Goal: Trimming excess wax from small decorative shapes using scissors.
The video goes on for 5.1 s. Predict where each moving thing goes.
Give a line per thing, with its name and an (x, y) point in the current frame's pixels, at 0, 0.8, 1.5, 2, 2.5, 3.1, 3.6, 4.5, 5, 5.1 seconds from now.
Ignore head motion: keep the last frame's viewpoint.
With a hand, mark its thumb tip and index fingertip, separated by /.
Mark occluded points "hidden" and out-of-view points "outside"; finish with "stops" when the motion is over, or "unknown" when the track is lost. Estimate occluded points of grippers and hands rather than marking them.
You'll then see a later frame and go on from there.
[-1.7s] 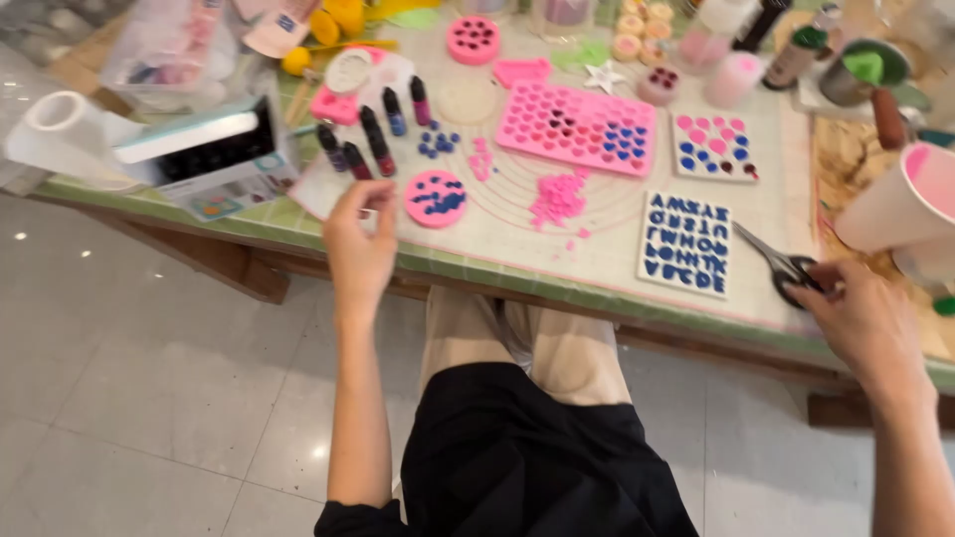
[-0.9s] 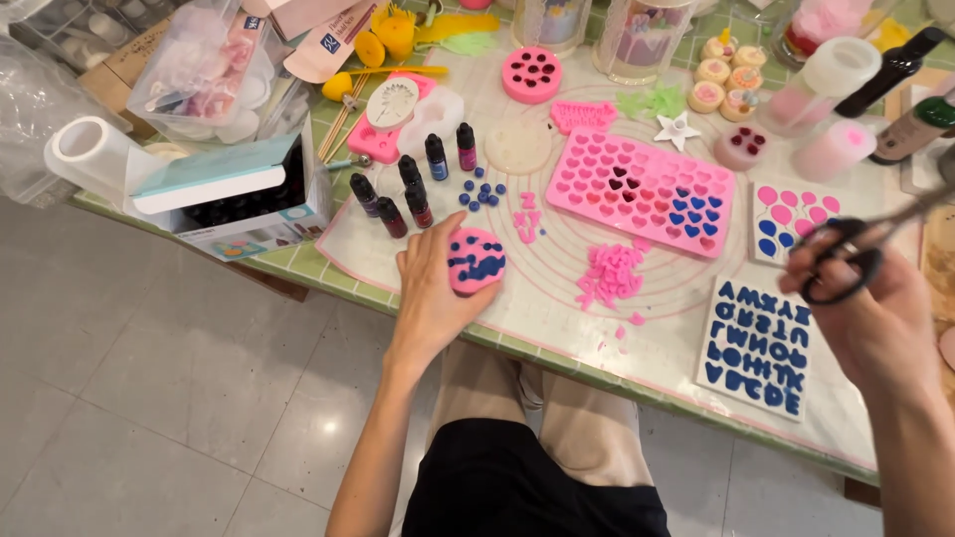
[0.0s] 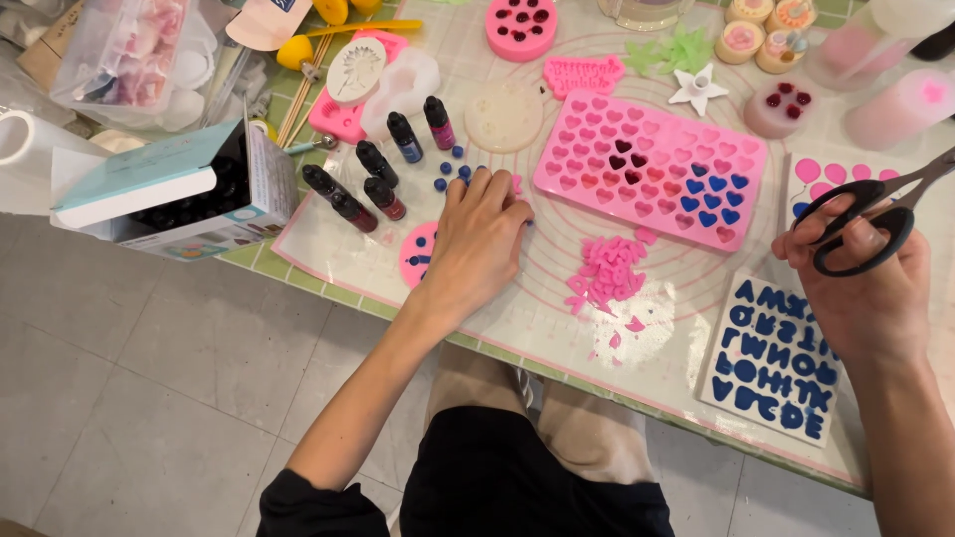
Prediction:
black-handled scissors: (891, 206) (877, 223) (876, 214) (869, 209) (758, 303) (709, 395) (714, 391) (713, 384) (744, 365) (731, 362)
small pink wax letter: hidden hidden hidden (571, 324) (605, 314) (678, 341) (684, 341) (679, 338) (638, 356) (617, 359)
left hand: (519, 231)/(524, 219) (490, 281)/(505, 277) (493, 308)/(518, 292) (579, 337)/(565, 317) (595, 316)/(608, 305) (657, 345)/(668, 335) (664, 352)/(675, 340) (665, 350)/(676, 337) (615, 355)/(631, 352) (593, 360)/(609, 360)
right hand: (858, 235)/(835, 234) (850, 247)/(825, 246) (842, 247)/(824, 244) (836, 240)/(815, 241) (726, 338)/(738, 318) (666, 457)/(709, 405) (664, 442)/(732, 399) (670, 421)/(759, 411) (685, 416)/(723, 429) (665, 421)/(711, 427)

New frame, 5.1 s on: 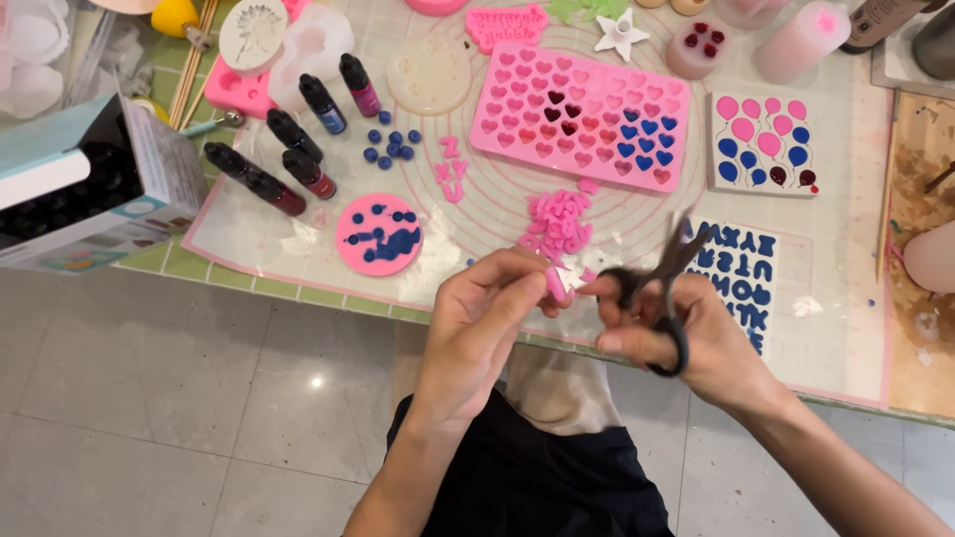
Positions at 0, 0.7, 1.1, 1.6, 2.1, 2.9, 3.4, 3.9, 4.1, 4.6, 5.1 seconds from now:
black-handled scissors: (661, 283) (675, 291) (671, 294) (674, 311) (684, 305) (672, 343) (593, 358) (647, 329) (667, 323) (638, 321) (696, 304)
small pink wax letter: (555, 283) (544, 321) (544, 324) (549, 327) (556, 322) (557, 353) (459, 341) (428, 215) stops
small pink wax letter: hidden hidden hidden hidden hidden hidden hidden hidden (514, 259) (523, 249) (436, 213)
left hand: (532, 287)/(548, 286) (535, 303)/(554, 304) (547, 296)/(547, 291) (543, 334)/(535, 316) (542, 330)/(539, 318) (526, 351)/(535, 330) (459, 329)/(454, 320) (433, 207)/(426, 199) (505, 260)/(503, 249) (515, 255)/(511, 242) (443, 217)/(439, 203)
right hand: (605, 347)/(647, 348) (570, 320)/(574, 311) (575, 312)/(562, 321) (595, 313)/(576, 326) (585, 320)/(566, 323) (569, 336)/(561, 342) (529, 368)/(518, 361) (601, 366)/(599, 362) (628, 349)/(614, 362) (595, 346)/(584, 361) (635, 325)/(633, 350)

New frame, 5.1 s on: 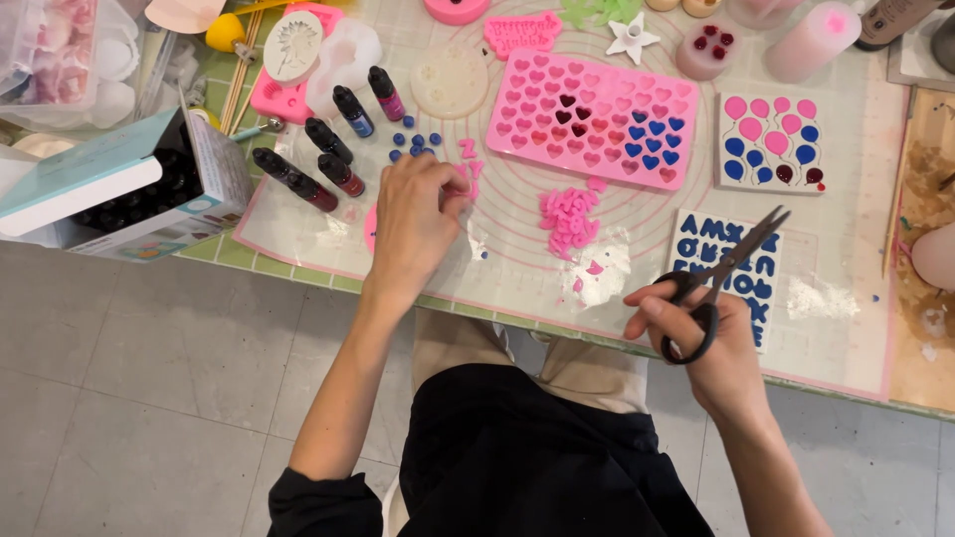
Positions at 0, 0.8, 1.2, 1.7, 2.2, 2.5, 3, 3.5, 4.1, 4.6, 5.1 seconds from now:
black-handled scissors: (710, 285) (700, 286) (705, 265) (694, 227) (688, 220) (715, 207) (622, 240) (599, 288) (604, 293) (612, 304) (609, 315)
small pink wax letter: hidden (556, 201) (567, 214) (614, 228) (607, 235) (584, 265) (542, 207) (587, 241) (589, 242) (588, 252) (574, 268)
left hand: (466, 201)/(463, 188) (566, 214)/(559, 199) (577, 221)/(570, 210) (603, 237)/(604, 226) (598, 256)/(594, 248) (576, 273)/(581, 264) (525, 218)/(535, 202) (570, 245)/(575, 236) (575, 248)/(578, 237) (573, 254)/(577, 245) (560, 262)/(565, 260)
right hand: (650, 304)/(648, 329) (640, 306)/(629, 311) (643, 284)/(628, 280) (622, 245)/(616, 246) (625, 239)/(619, 245) (645, 230)/(635, 239) (589, 269)/(589, 274) (601, 325)/(584, 336) (591, 327)/(597, 345) (595, 335)/(613, 358) (591, 347)/(634, 371)

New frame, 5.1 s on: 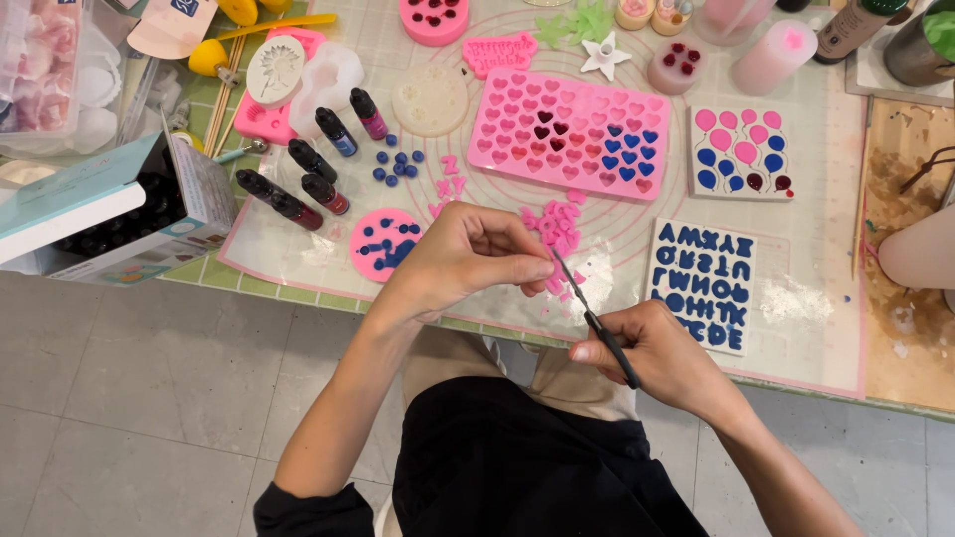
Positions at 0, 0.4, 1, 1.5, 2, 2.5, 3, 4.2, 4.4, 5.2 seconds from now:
black-handled scissors: (591, 318) (602, 263) (639, 257) (611, 330) (616, 331) (620, 326) (626, 326) (629, 316) (628, 315) (678, 218)
small pink wax letter: (554, 272) (533, 293) (562, 271) (537, 273) (545, 275) (550, 274) (554, 275) (561, 262) (560, 260) (578, 248)
left hand: (540, 267)/(545, 264) (523, 294)/(531, 282) (550, 272)/(556, 262) (518, 264)/(527, 264) (534, 272)/(539, 273) (537, 270)/(542, 272) (542, 271)/(548, 272) (545, 256)/(558, 246) (539, 253)/(559, 247) (563, 259)/(572, 247)
right hand: (574, 349)/(617, 371) (555, 305)/(546, 300) (574, 279)/(566, 285) (602, 376)/(632, 385) (604, 375)/(642, 384) (606, 374)/(673, 376) (614, 376)/(669, 385) (611, 358)/(666, 374) (610, 356)/(668, 370) (599, 255)/(592, 260)

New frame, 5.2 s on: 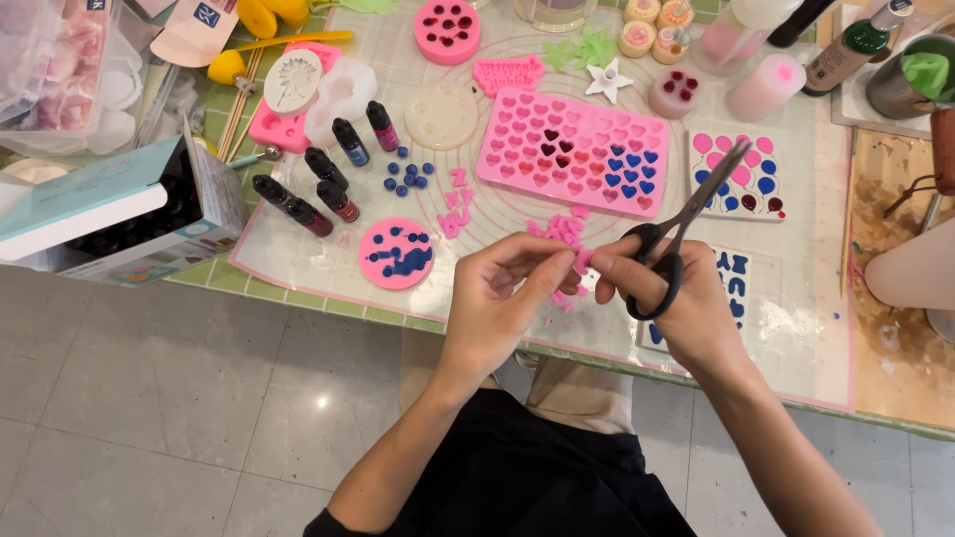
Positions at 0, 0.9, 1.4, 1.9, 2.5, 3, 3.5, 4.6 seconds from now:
black-handled scissors: (675, 234) (609, 307) (613, 305) (614, 304) (625, 305) (635, 306) (645, 308) (650, 308)
small pink wax letter: (580, 260) (568, 230) (575, 229) (576, 228) (575, 232) (570, 239) (568, 248) (563, 258)
left hand: (567, 269)/(575, 258) (563, 243)/(563, 242) (570, 244)/(567, 241) (570, 244)/(568, 241) (567, 244)/(568, 243) (554, 246)/(560, 245) (555, 253)/(560, 255) (549, 258)/(551, 269)
right hand: (600, 267)/(593, 272) (582, 346)/(604, 353) (584, 337)/(607, 349) (583, 334)/(614, 357) (602, 339)/(645, 365) (603, 342)/(661, 358) (613, 349)/(689, 346) (623, 354)/(704, 338)

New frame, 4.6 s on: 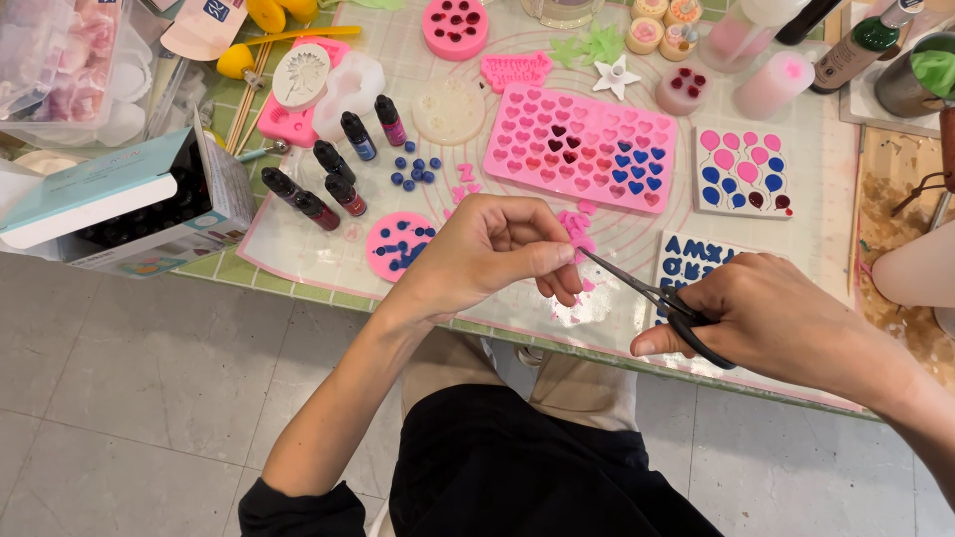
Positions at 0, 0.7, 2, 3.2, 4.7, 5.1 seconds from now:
black-handled scissors: (661, 303) (659, 305) (653, 297) (608, 255) (665, 231) (662, 244)
small pink wax letter: (576, 251) (570, 259) (564, 260) (551, 228) (560, 256) (553, 248)
left hand: (562, 250)/(564, 261) (559, 260)/(563, 270) (550, 258)/(557, 267) (548, 239)/(551, 248) (545, 259)/(559, 262) (536, 246)/(554, 265)
right hand: (633, 348)/(715, 334) (638, 354)/(718, 339) (640, 347)/(713, 325) (559, 245)/(557, 215) (576, 255)/(571, 247) (570, 255)/(562, 248)

